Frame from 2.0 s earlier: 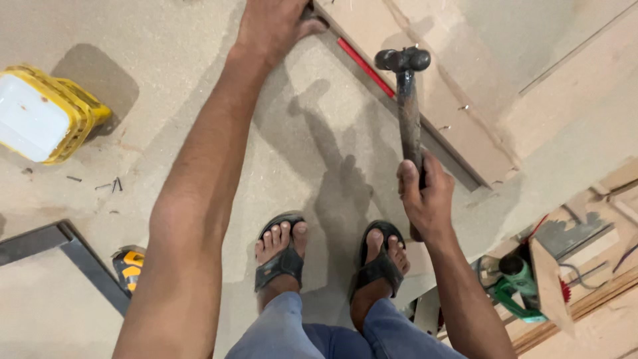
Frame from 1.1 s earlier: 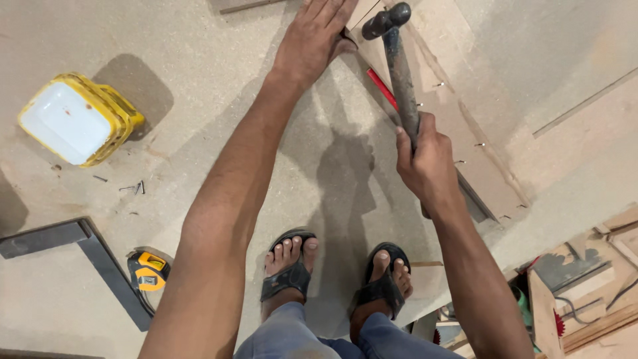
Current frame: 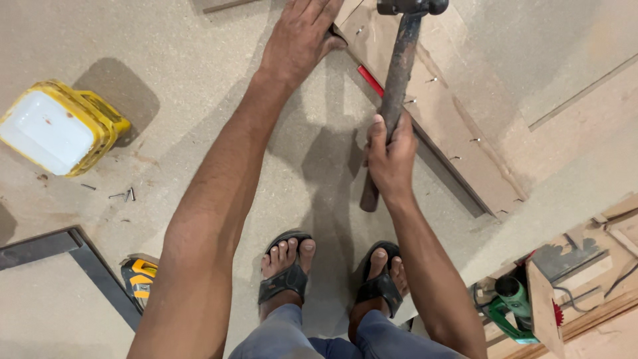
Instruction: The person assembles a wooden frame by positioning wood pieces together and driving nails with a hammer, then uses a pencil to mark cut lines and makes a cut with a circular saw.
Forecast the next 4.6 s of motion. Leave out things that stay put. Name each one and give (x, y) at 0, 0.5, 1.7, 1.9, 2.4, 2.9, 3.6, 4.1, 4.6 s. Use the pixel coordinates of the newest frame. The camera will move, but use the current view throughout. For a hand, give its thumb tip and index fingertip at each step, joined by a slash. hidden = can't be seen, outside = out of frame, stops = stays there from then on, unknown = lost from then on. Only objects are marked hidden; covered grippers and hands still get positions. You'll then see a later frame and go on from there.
ball-peen hammer with wooden handle: (397, 85) (389, 82) (390, 93) (497, 154) (431, 118) (370, 92) (394, 92) (396, 104) (498, 183)
left hand: (342, 48)/outside (339, 47)/outside (329, 51)/outside (328, 54)/(339, 0) (329, 56)/(337, 1) (330, 47)/(337, 1) unknown
right hand: (377, 117)/(379, 121) (386, 126)/(400, 117) (384, 137)/(398, 125) (401, 157)/(409, 149) (390, 141)/(398, 132) (372, 131)/(390, 119) (381, 115)/(390, 117) (380, 130)/(390, 127) (476, 191)/(477, 197)

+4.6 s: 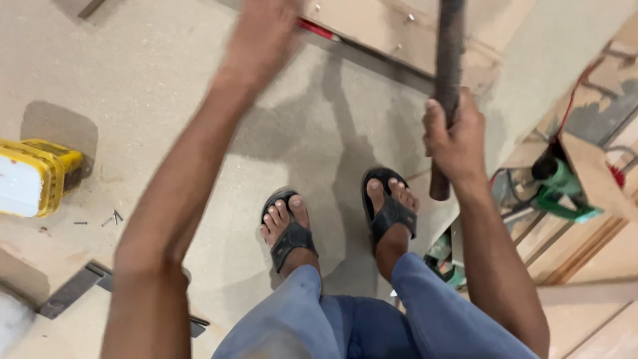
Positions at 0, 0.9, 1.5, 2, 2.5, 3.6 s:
ball-peen hammer with wooden handle: (449, 80) (454, 84) (420, 53) (416, 51) (412, 58) (524, 47)
left hand: (292, 37)/(295, 8) (370, 47)/(367, 0) (368, 30)/outside (364, 31)/outside (360, 31)/outside (328, 20)/outside
right hand: (429, 101)/(436, 106) (442, 121)/(451, 121) (420, 94)/(438, 83) (417, 91)/(434, 79) (412, 96)/(428, 88) (446, 94)/(455, 92)

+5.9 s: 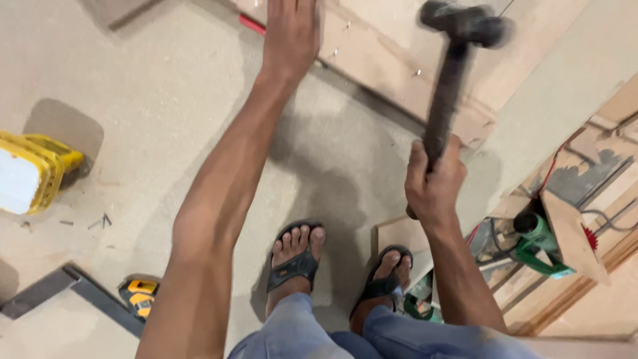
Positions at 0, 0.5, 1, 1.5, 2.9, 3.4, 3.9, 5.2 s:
ball-peen hammer with wooden handle: (446, 98) (511, 83) (428, 112) (360, 77) (482, 202) (523, 184) (527, 186) (498, 214)
right hand: (418, 147)/(428, 144) (401, 114)/(410, 110) (382, 121)/(389, 121) (357, 118)/(370, 116) (466, 212)/(471, 216) (514, 182)/(519, 193) (517, 186)/(528, 188) (487, 232)/(508, 227)

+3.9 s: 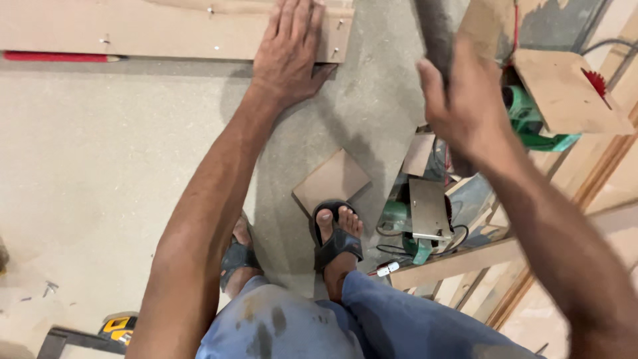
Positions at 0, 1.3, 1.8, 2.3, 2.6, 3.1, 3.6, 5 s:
ball-peen hammer with wooden handle: (441, 60) (434, 108) (444, 91) (418, 123) (386, 102) (386, 88) (481, 113) (427, 103)
left hand: (333, 66)/(316, 2) (323, 59)/outside unknown
right hand: (426, 68)/(446, 60) (431, 135)/(451, 117) (441, 115)/(452, 87) (428, 147)/(440, 108) (378, 140)/(385, 136) (377, 130)/(388, 123) (395, 134)/(406, 131) (382, 113)/(390, 113)

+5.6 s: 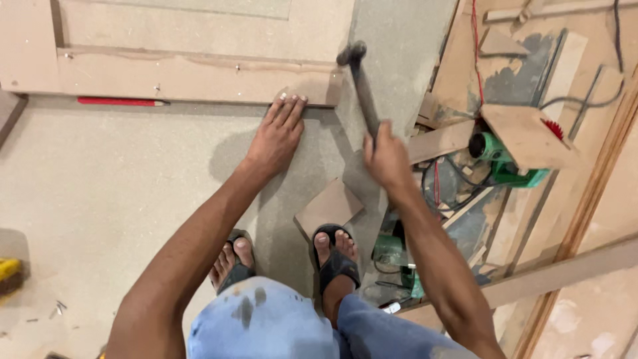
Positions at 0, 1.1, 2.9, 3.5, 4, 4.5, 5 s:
ball-peen hammer with wooden handle: (366, 103) (402, 102) (398, 19) (398, 19) (398, 19) (347, 0) (187, 89)
left hand: (294, 135)/(297, 115) (302, 130)/(306, 99) (305, 146)/(305, 107) (193, 121)/(142, 120) (126, 120)/(98, 141) (132, 131)/(91, 126) (142, 133)/(99, 112)
right hand: (366, 134)/(381, 124) (389, 116)/(416, 97) (283, 52)/(293, 52) (279, 45)/(279, 6) (389, 33)/outside (341, 32)/(349, 24) (210, 126)/(216, 115)

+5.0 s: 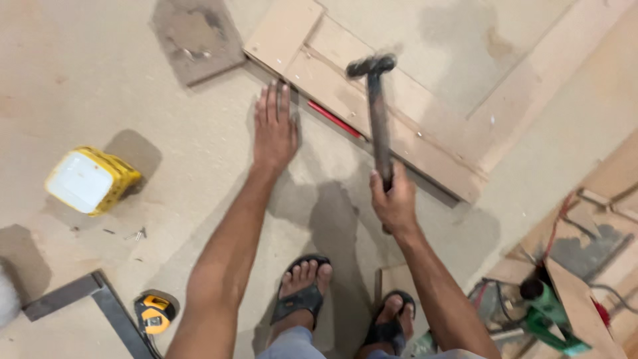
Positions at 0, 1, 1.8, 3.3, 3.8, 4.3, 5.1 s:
ball-peen hammer with wooden handle: (380, 132) (388, 35) (362, 53) (373, 118) (370, 108) (367, 106) (428, 120)
left hand: (295, 119)/(287, 84) (290, 121)/(290, 89) (292, 128)/(295, 92) (300, 128)/(303, 96) (301, 127)/(303, 97) (302, 122)/(312, 88) (345, 102)/(365, 76)
right hand: (374, 168)/(383, 164) (360, 111)/(372, 103) (354, 114)/(364, 113) (374, 155)/(386, 152) (368, 149)/(380, 146) (367, 158)/(380, 152) (417, 160)/(429, 160)

